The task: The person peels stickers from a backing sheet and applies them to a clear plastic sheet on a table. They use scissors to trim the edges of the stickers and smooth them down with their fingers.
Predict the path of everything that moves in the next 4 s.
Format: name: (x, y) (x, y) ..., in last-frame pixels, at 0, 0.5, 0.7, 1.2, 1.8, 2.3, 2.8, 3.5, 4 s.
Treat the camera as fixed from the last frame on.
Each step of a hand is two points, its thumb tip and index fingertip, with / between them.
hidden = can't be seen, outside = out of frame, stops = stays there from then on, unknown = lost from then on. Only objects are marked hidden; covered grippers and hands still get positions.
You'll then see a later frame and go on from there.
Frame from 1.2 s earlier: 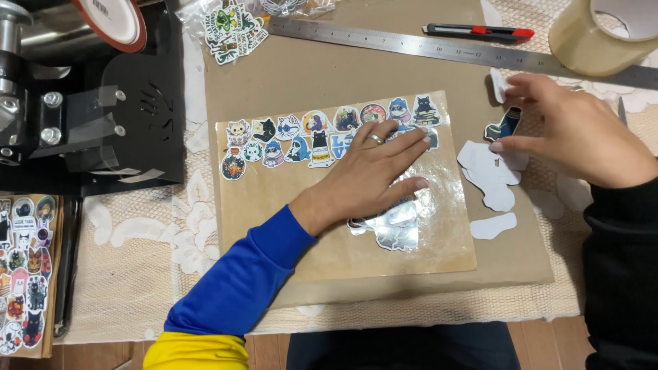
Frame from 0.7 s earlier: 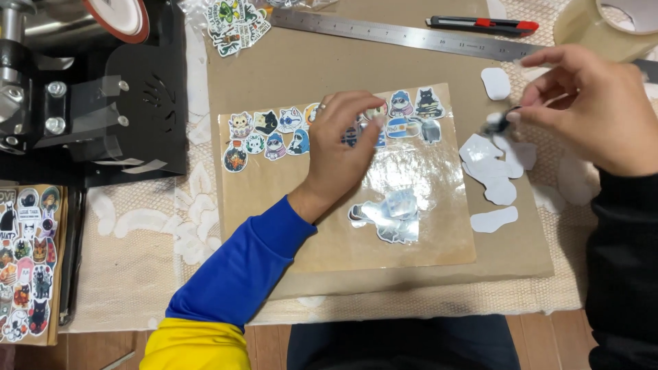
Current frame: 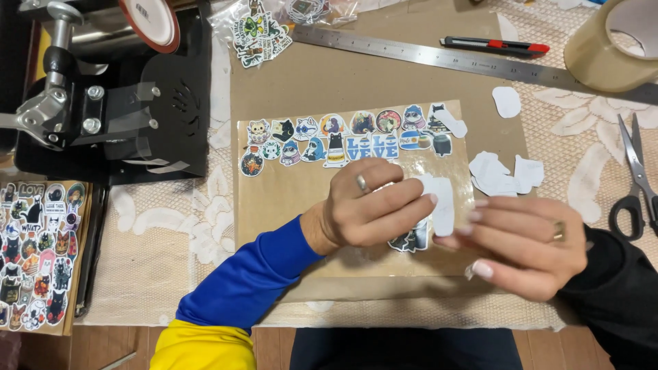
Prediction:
dark cat sticker with white back: (439, 203) (448, 222) (447, 229) (448, 229) (457, 234) (459, 221) (461, 160) (465, 155) (461, 151)
elongated white backing paper: (450, 122) (450, 122) (450, 122) (450, 122) (450, 122) (450, 122) (450, 122) (464, 121) (453, 102)
left hand: (419, 198)/(429, 199) (427, 217)/(436, 214) (433, 225)/(439, 218) (437, 223)/(441, 218) (446, 227)/(451, 221) (444, 222)/(464, 210) (447, 184)/(447, 138) (439, 149)/(459, 133) (438, 128)/(451, 112)
right hand: (457, 245)/(480, 256) (468, 218)/(477, 229) (461, 224)/(484, 230) (467, 204)/(477, 221) (494, 193)/(482, 220) (484, 201)/(480, 206) (473, 151)/(471, 153) (475, 144)/(490, 131) (466, 141)/(486, 128)

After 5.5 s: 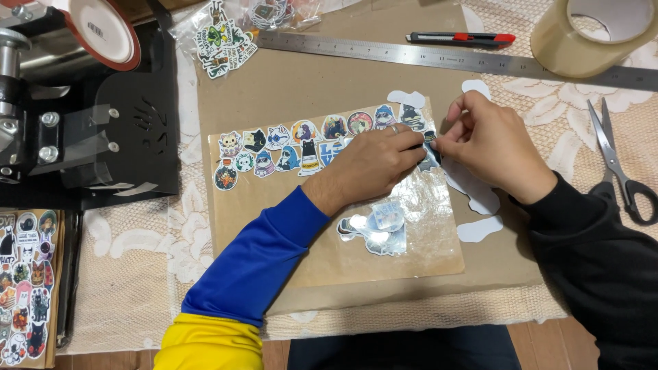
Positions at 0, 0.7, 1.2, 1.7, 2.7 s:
left hand: (412, 160)/(422, 154) (415, 161)/(433, 154) (430, 194)/(443, 144) (299, 120)/(341, 50) (431, 281)/(407, 250)
right hand: (441, 143)/(453, 128) (458, 184)/(468, 154) (486, 122)/(502, 118) (478, 118)/(478, 115) unknown

